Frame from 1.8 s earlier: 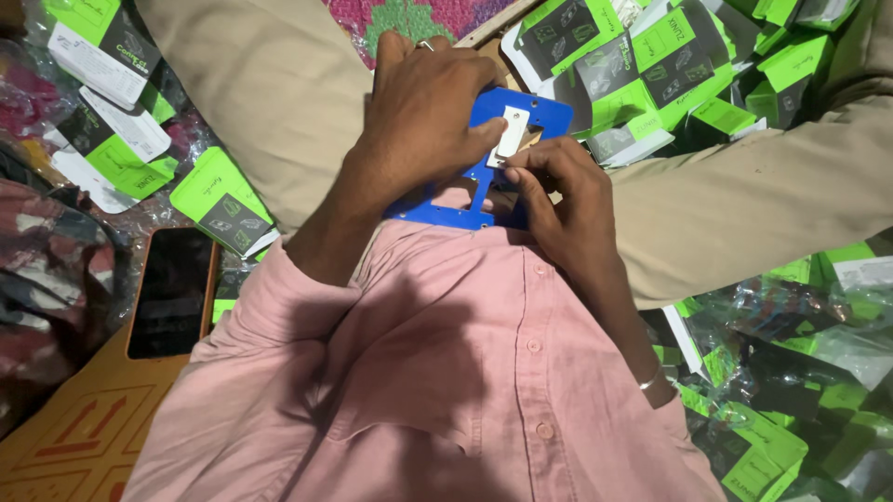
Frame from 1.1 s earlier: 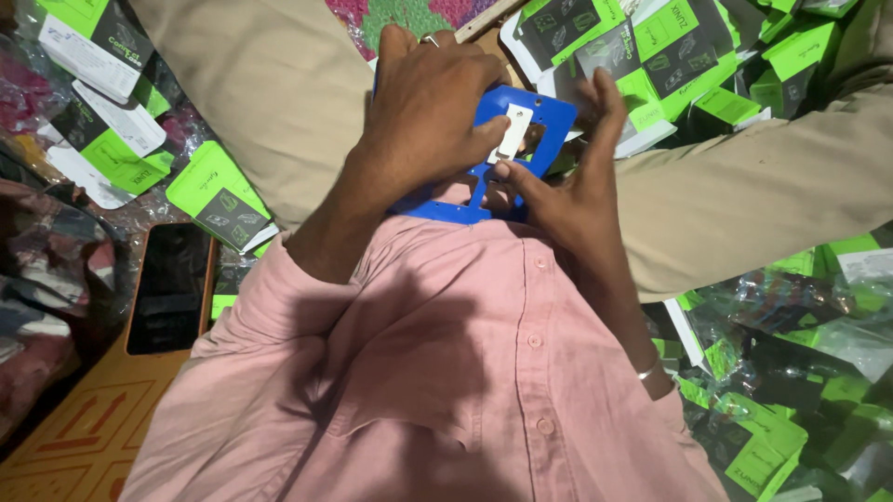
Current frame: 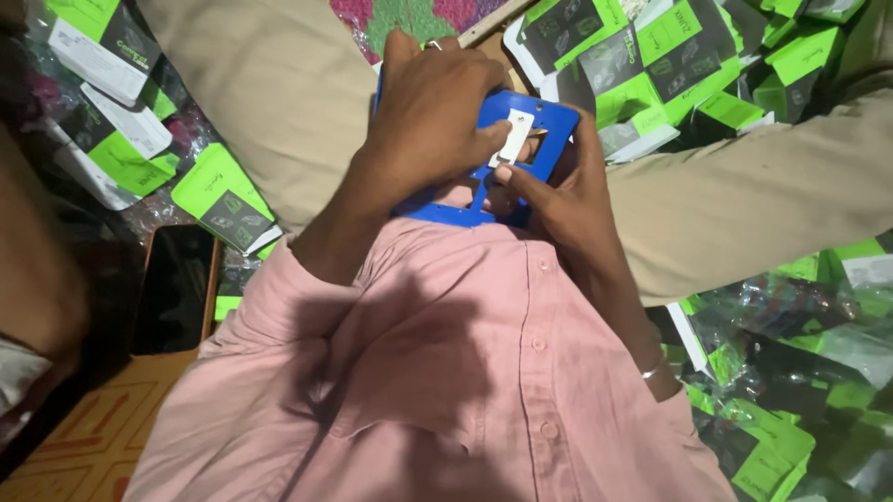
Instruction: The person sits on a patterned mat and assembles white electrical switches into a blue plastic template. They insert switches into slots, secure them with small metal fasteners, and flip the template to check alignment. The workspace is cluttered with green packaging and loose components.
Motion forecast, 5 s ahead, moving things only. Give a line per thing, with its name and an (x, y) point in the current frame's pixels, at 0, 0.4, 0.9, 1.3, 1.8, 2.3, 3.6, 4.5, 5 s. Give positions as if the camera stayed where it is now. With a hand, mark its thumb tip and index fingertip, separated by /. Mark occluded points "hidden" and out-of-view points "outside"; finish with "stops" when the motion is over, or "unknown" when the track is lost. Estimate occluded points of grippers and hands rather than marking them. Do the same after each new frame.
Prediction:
blue plastic switch plate: (480, 149) (479, 151) (479, 153) (481, 153) (481, 153) (481, 151) (484, 158) (480, 148) (525, 171)
white rocker switch: (512, 138) (512, 139) (511, 140) (514, 143) (514, 142) (514, 139) (518, 148) (519, 131) (551, 123)
left hand: (505, 130)/(499, 96) (505, 130)/(500, 98) (507, 133)/(505, 103) (505, 132)/(502, 102) (506, 134)/(503, 103) (506, 130)/(502, 99) (509, 136)/(505, 103) (506, 161)/(530, 97) (466, 278)/(555, 150)
right hand: (500, 174)/(538, 112) (499, 173)/(540, 114) (502, 175)/(545, 116) (501, 174)/(542, 117) (503, 172)/(544, 117) (513, 181)/(543, 115) (504, 175)/(536, 126) (541, 156)/(542, 123) (591, 120)/(573, 103)

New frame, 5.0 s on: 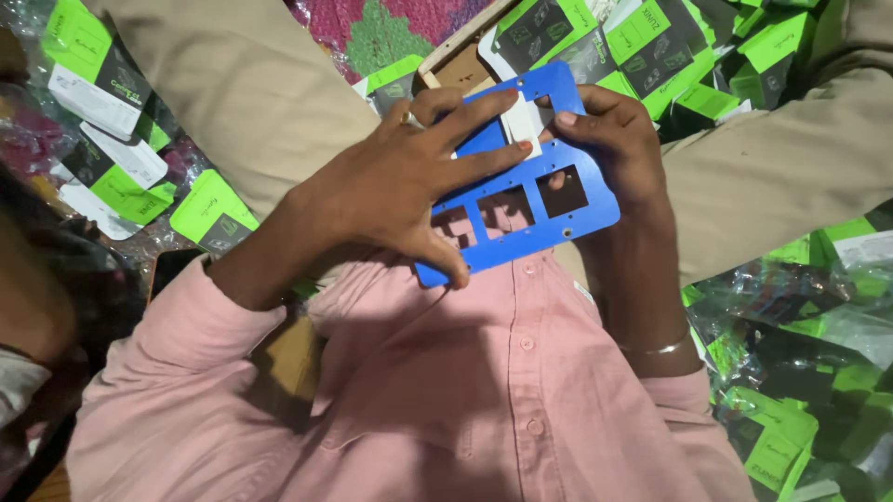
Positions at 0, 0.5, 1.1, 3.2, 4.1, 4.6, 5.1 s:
blue plastic switch plate: (502, 174) (532, 177) (450, 45) (335, 11) (347, 4) outside outside
white rocker switch: (522, 125) (524, 114) (534, 40) (418, 20) (426, 11) outside outside
left hand: (452, 282)/(527, 152) (456, 286)/(535, 136) (325, 157)/(448, 59) (202, 102)/outside (201, 103)/outside (199, 84)/outside (261, 105)/(413, 4)
right hand: (564, 120)/(546, 105) (602, 77)/(569, 83) outside/(614, 23) unknown

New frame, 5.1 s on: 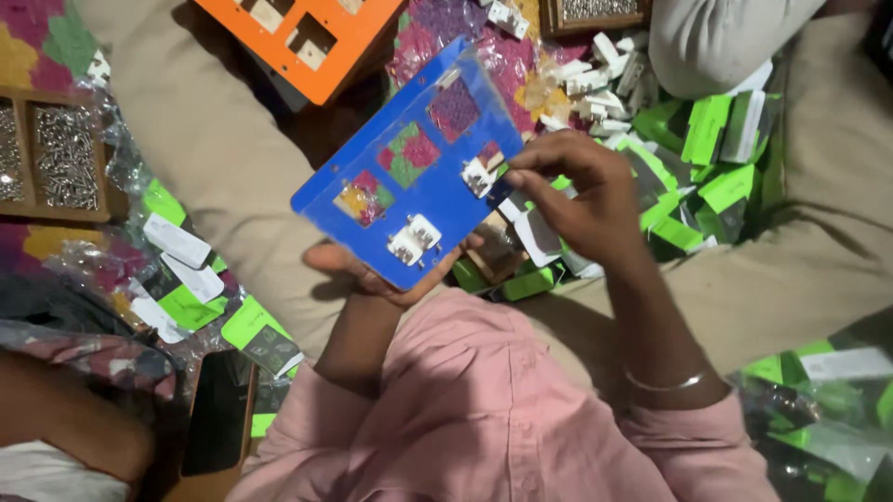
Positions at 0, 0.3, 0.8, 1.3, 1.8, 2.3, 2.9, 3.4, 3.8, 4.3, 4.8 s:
blue plastic switch plate: (413, 170) (441, 182) (457, 187) (464, 189) (466, 186) (473, 187) (479, 181) (482, 190) (482, 189) (474, 196) (473, 198)
white rocker switch: (479, 177) (497, 193) hidden hidden hidden (504, 191) (505, 183) (510, 193) (508, 193) hidden hidden
left hand: (318, 258)/(438, 180) (347, 269)/(453, 177) (378, 263)/(480, 181) (413, 276)/(482, 172) (418, 275)/(481, 176) (426, 277)/(477, 174) (429, 273)/(482, 193) (433, 283)/(489, 186) (432, 279)/(486, 197) (437, 278)/(485, 191) (430, 277)/(480, 183)
right hand: (520, 172)/(522, 160) (501, 191)/(504, 180) (508, 183)/(510, 172) (507, 179)/(510, 165) (503, 179)/(509, 169) (515, 159)/(518, 161) (521, 159)/(531, 148) (519, 167)/(531, 151) (517, 171)/(530, 155) (514, 171)/(524, 151) (508, 169)/(518, 154)

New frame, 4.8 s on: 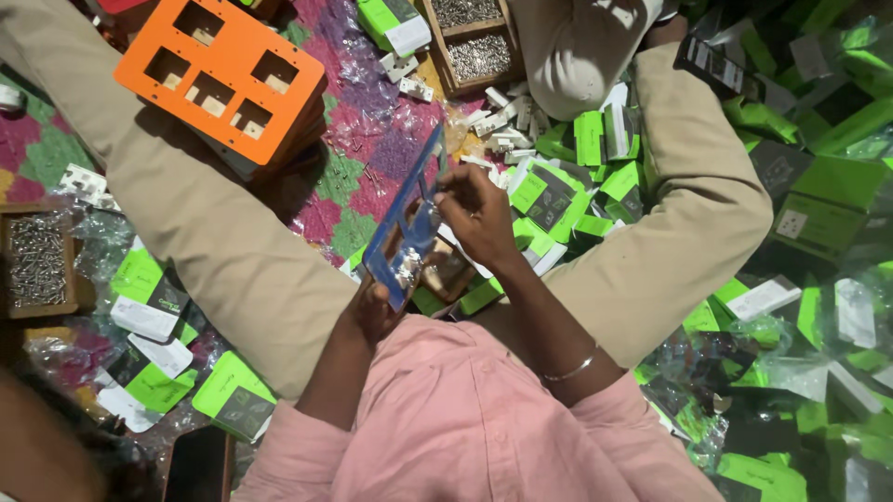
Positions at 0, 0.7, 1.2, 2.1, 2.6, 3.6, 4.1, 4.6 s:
blue plastic switch plate: (409, 223) (403, 222) (357, 212) (358, 215) (362, 215) (365, 189) (375, 177) (383, 179)
white rocker switch: hidden hidden (405, 201) (405, 204) (406, 205) (416, 190) (426, 181) (435, 177)
left hand: (381, 291)/(417, 214) (365, 293)/(413, 220) (299, 287)/(373, 208) (292, 286)/(373, 217) (296, 283)/(371, 216) (281, 238)/(368, 187) (367, 243)/(401, 208) (368, 267)/(410, 220)
right hand: (438, 200)/(444, 185) (433, 201)/(439, 184) (473, 66)/(475, 63) (470, 70)/(475, 65) (471, 59)/(478, 45) (452, 199)/(453, 179) (450, 204)/(447, 194) (451, 198)/(448, 190)

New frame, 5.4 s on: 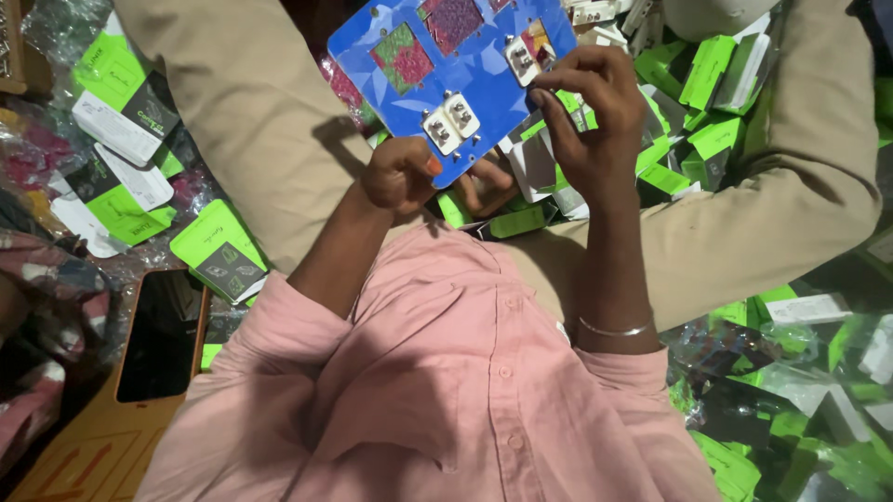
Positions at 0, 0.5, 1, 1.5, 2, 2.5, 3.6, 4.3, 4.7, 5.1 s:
blue plastic switch plate: (452, 67) (453, 60) (450, 59) (449, 59) (450, 60) (447, 59) (464, 56) (439, 46) (413, 32) (410, 31)
white rocker switch: (522, 61) (528, 61) (524, 58) (524, 59) (525, 59) (523, 59) (534, 58) (493, 5) outside outside
left hand: (433, 164)/(487, 157) (424, 168)/(471, 159) (420, 163)/(471, 162) (419, 166)/(470, 154) (419, 168)/(470, 159) (419, 168)/(458, 166) (450, 169)/(479, 147) (330, 65)/(386, 32) (368, 68)/(351, 28) (364, 71)/(346, 25)
right hand: (534, 93)/(543, 79) (531, 99)/(549, 86) (519, 121)/(549, 87) (517, 127)/(545, 90) (517, 129)/(546, 98) (508, 133)/(539, 89) (553, 103)/(569, 84) (547, 103)/(542, 77) (612, 32)/(618, 13) (615, 43)/(644, 40)

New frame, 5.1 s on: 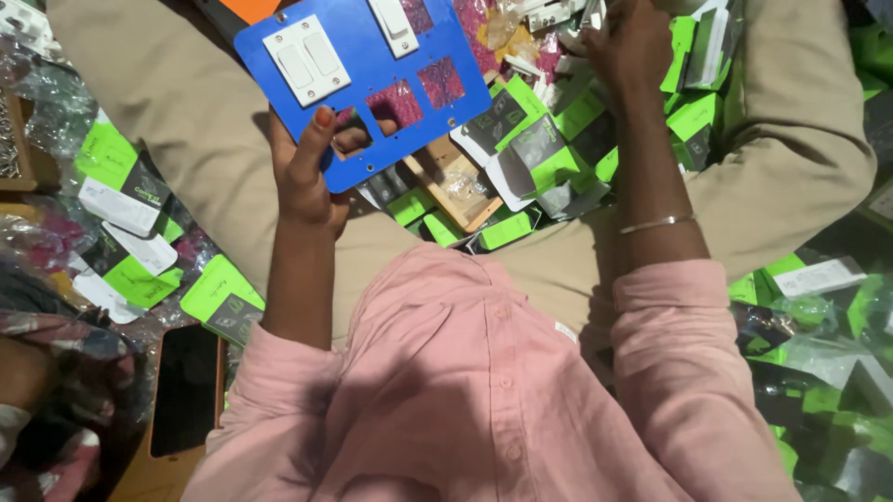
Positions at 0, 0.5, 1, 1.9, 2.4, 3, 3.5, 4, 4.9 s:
blue plastic switch plate: (363, 70) (367, 73) (371, 71) (374, 76) (382, 83) (405, 111) (425, 122) (438, 139) (441, 134)
white rocker switch: (392, 21) (398, 26) (403, 22) (407, 33) (420, 39) (452, 64) (472, 90) (486, 118) (485, 113)
white rocker switch: (593, 20) (529, 47) (606, 33) (600, 67) (618, 70) (552, 108) (557, 119) (516, 121) (511, 115)
left hand: (323, 116)/(304, 74) (326, 116)/(309, 76) (331, 114)/(314, 72) (331, 114)/(318, 73) (343, 124)/(334, 80) (358, 147)/(360, 94) (362, 164)/(370, 97) (372, 169)/(392, 111) (376, 176)/(386, 105)
right hand: (578, 37)/(607, 29) (526, 64)/(545, 41) (608, 54)/(625, 5) (584, 80)/(591, 59) (607, 55)/(595, 48) (537, 140)/(588, 39) (529, 147)/(617, 59) (525, 152)/(524, 117) (503, 154)/(523, 104)

